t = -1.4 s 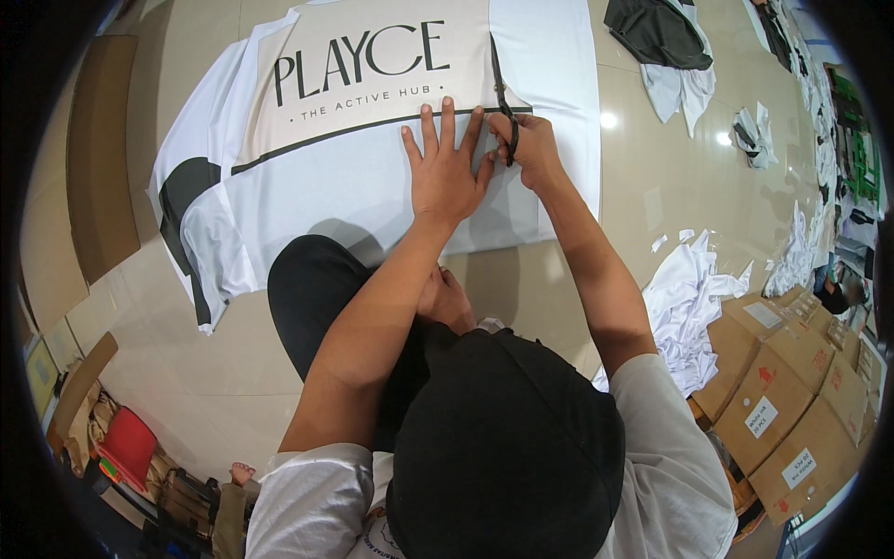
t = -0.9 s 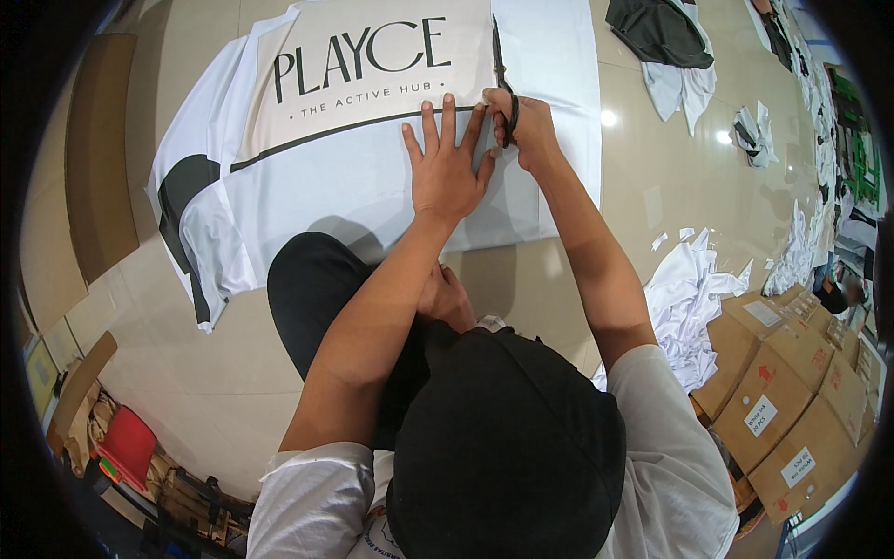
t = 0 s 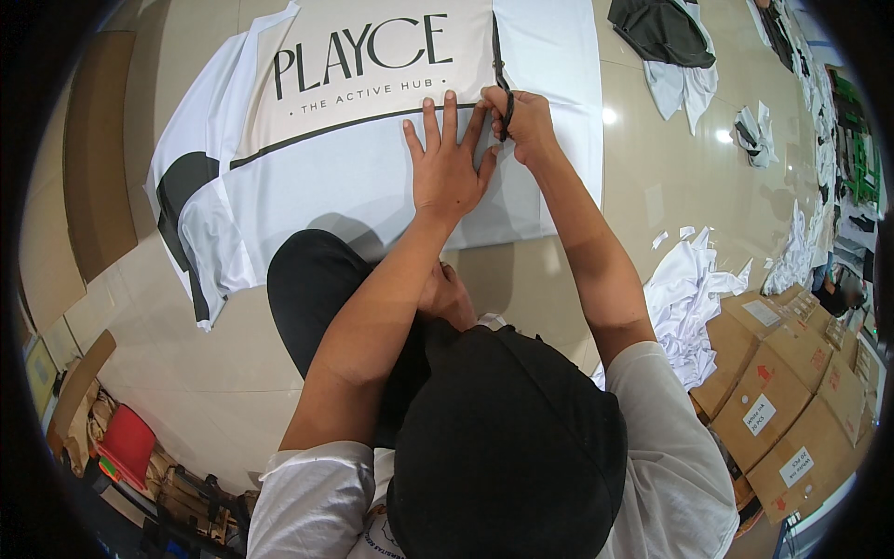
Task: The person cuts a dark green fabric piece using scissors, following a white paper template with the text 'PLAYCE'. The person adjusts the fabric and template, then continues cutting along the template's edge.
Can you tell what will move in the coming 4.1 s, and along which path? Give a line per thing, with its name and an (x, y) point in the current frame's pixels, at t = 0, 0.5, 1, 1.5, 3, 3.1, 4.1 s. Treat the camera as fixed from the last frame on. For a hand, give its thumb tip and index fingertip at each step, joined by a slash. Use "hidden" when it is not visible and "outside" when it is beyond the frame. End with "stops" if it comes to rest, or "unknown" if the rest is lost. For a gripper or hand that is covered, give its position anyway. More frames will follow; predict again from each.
black scissors: (500, 75) (498, 60) (497, 57) (497, 45) (496, 25) (496, 25) (578, 79)
right hand: (482, 92)/(488, 106) (482, 71)/(487, 91) (479, 71)/(486, 85) (478, 57)/(483, 75) (476, 36)/(481, 51) (475, 36)/(481, 51) (566, 104)/(588, 105)

